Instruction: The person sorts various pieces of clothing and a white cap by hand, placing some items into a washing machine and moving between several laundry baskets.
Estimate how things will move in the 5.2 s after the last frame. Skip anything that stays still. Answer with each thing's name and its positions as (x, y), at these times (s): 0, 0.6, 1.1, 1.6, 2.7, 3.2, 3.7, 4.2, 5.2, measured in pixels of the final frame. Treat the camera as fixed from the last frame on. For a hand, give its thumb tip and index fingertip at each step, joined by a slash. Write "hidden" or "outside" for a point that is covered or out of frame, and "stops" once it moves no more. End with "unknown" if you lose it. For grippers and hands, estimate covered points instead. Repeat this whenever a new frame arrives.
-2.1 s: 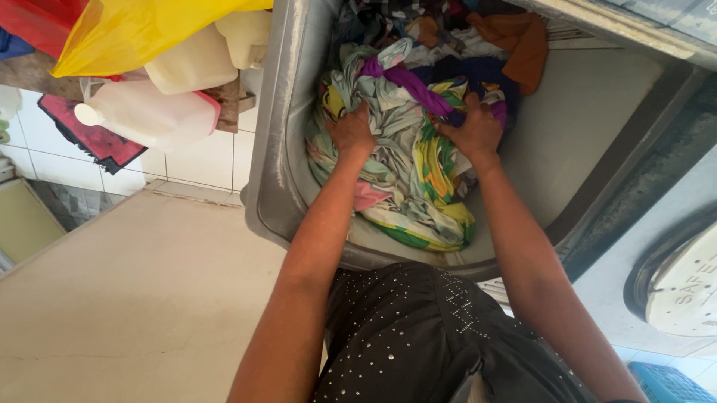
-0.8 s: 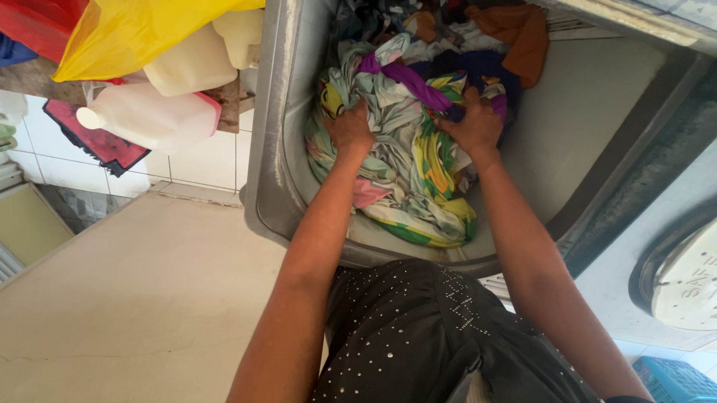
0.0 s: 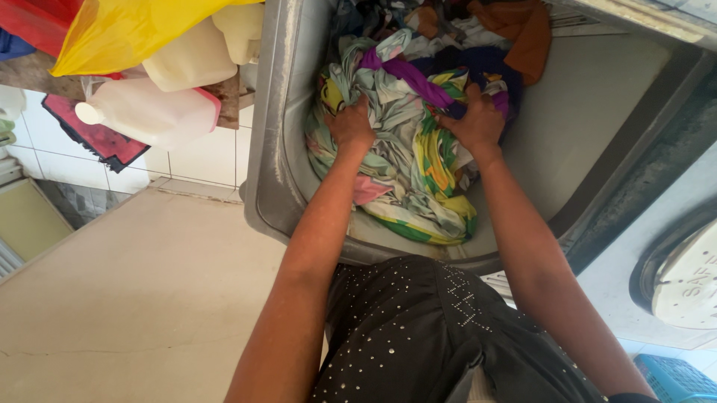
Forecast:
green and yellow patterned cloth: (439, 175) (439, 175) (439, 175) (439, 175) (439, 175) (439, 175) (426, 186) (439, 184) (418, 117)
pale green printed cloth: (381, 134) (381, 135) (381, 134) (381, 135) (381, 135) (381, 132) (348, 137) (344, 131) (344, 131)
purple garment: (416, 81) (416, 81) (416, 81) (416, 81) (416, 81) (415, 82) (429, 117) (441, 82) (401, 33)
navy blue garment: (479, 67) (480, 67) (481, 67) (481, 66) (480, 66) (481, 66) (470, 75) (491, 77) (489, 97)
left hand: (365, 133)/(363, 100) (366, 134)/(363, 98) (366, 134)/(363, 98) (365, 132)/(363, 100) (365, 134)/(362, 100) (367, 130)/(362, 97) (401, 138)/(391, 82) (441, 106)/(439, 65) (431, 183)/(461, 124)
right hand: (437, 120)/(467, 92) (437, 121)/(467, 93) (438, 120)/(467, 91) (438, 119)/(467, 92) (437, 121)/(467, 92) (440, 121)/(466, 95) (449, 164)/(462, 160) (463, 101)/(499, 56) (444, 152)/(480, 105)

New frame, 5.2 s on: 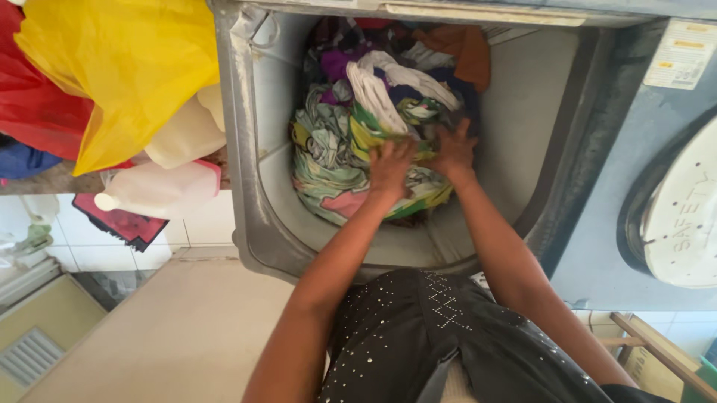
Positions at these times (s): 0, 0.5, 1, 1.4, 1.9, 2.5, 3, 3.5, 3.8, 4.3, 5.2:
green and yellow patterned cloth: (387, 140) (391, 194) (391, 156) (370, 151) (370, 151) (370, 151) (370, 151) hidden hidden hidden hidden
left hand: (410, 196)/(421, 137) (384, 208)/(382, 187) (379, 183)/(371, 158) (532, 227)/(529, 196) (712, 260)/(710, 240) outside outside outside outside outside outside
right hand: (418, 166)/(439, 117) (404, 198)/(421, 176) (470, 231)/(488, 200) (629, 289)/(683, 255) outside outside outside/(710, 223) outside outside outside (679, 84)/(680, 68)

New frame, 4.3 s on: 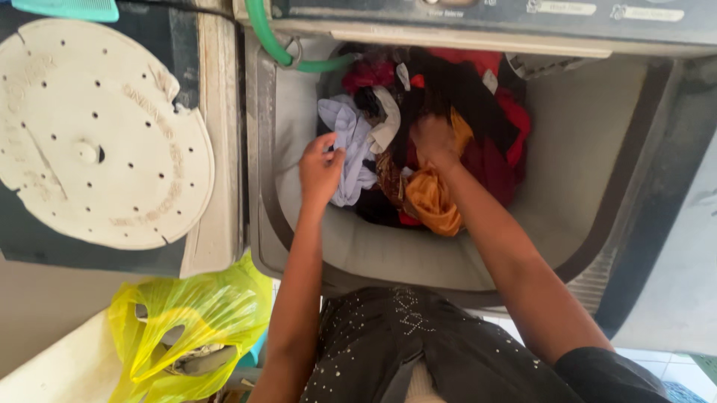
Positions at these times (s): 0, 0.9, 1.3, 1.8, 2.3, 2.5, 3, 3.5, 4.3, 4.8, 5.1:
left hand: (343, 150)/(334, 135) (401, 157)/(395, 145) (395, 148)/(390, 141) (380, 117)/(367, 99) (427, 125)/(418, 111) (426, 119)/(425, 113) (357, 85)/(355, 88) (361, 63)/(354, 62) (348, 62)/(345, 58) (339, 67)/(340, 64) (338, 65)/(347, 64)
right hand: (412, 130)/(416, 133) (350, 82)/(353, 67) (386, 53)/(365, 58) (444, 57)/(383, 62) (484, 78)/(408, 86) (490, 81)/(412, 83) (456, 101)/(426, 119) (451, 121)/(432, 131) (447, 134)/(432, 141) stops

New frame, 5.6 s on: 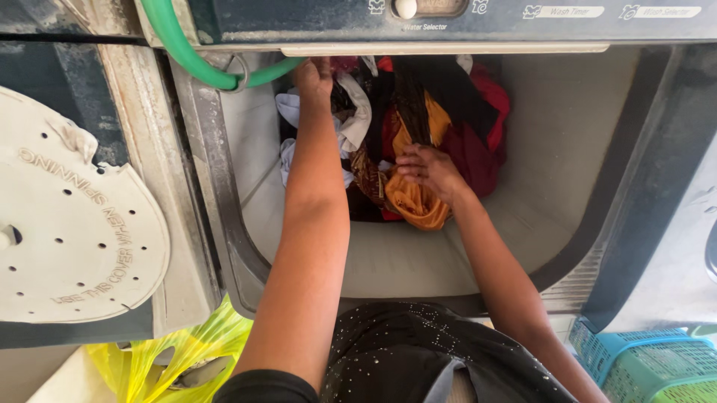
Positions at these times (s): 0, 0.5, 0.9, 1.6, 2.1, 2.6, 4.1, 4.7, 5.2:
left hand: (303, 42)/(303, 38) (295, 51)/(295, 48) (297, 51)/(302, 41) (335, 99)/(312, 88) (408, 227)/(417, 184) (404, 227)/(419, 185) (362, 200)/(358, 167) (356, 207)/(353, 179) (354, 210)/(347, 180)
right hand: (420, 145)/(406, 149) (411, 142)/(397, 146) (412, 143)/(399, 148) (411, 145)/(400, 146) (465, 153)/(467, 139) (509, 169)/(522, 148) (488, 156)/(498, 145) (506, 172)/(517, 151) (475, 157)/(512, 113)

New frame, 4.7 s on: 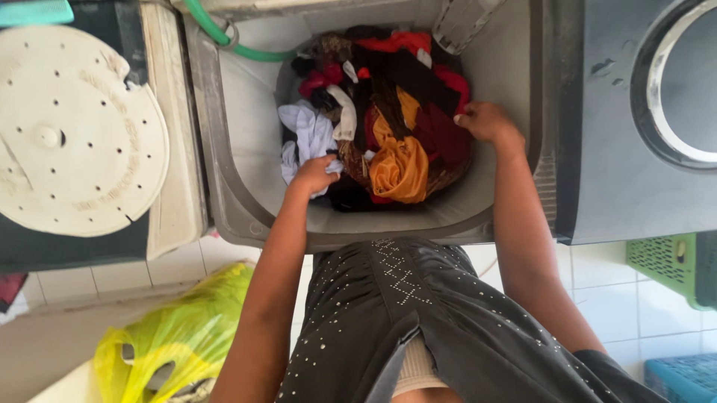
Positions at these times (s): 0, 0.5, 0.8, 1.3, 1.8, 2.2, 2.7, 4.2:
maroon garment: (441, 137) (441, 137) (435, 130) (404, 159) (381, 177) (380, 173) (378, 170) (385, 149)
right hand: (457, 119)/(468, 107) (439, 125)/(463, 85) (432, 151)/(449, 115) (421, 170)/(409, 149) (400, 190)/(393, 173) (405, 188)/(399, 170) (405, 187)/(399, 168) (390, 167)/(395, 137)

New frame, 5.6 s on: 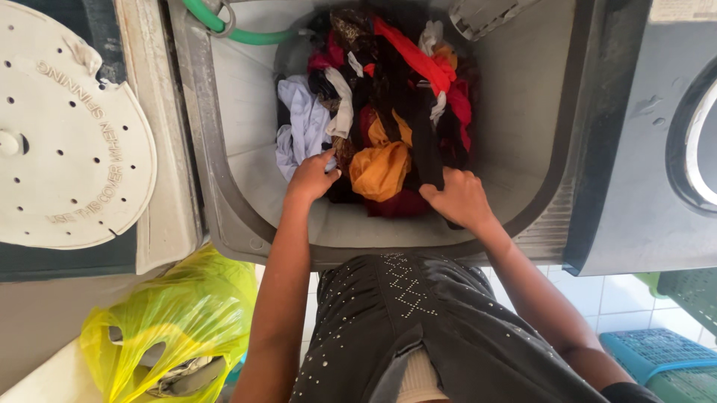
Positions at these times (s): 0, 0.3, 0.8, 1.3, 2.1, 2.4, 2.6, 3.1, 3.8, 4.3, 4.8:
orange satin garment: (380, 168) (380, 168) (392, 174) (395, 194) (338, 158) (334, 150) (334, 150) (334, 150) (334, 150) (334, 150) (324, 166)
black garment: (423, 140) (434, 141) (421, 116) stops
red and black garment: (458, 106) (458, 106) (458, 106) (458, 106) (458, 106) (465, 123) (459, 128) (438, 127) (433, 137) (450, 150) (450, 150)
left hand: (339, 172)/(333, 148) (376, 165)/(372, 135) (383, 190)/(385, 160) (390, 225)/(389, 207) (322, 167)/(306, 146) (329, 178)/(316, 157) (316, 179)/(306, 164) (319, 174)/(314, 162) (317, 173)/(314, 162) (371, 153)/(364, 127) (375, 194)/(362, 147)
right hand: (430, 186)/(445, 186) (435, 172)/(449, 152) (465, 155)/(470, 141) (460, 157)/(465, 144) (465, 131)/(479, 108) (464, 91)/(491, 81) (448, 102)/(475, 99) (431, 149)/(445, 147) (422, 196)/(437, 177) (480, 165)/(510, 126) (456, 182)/(474, 151)

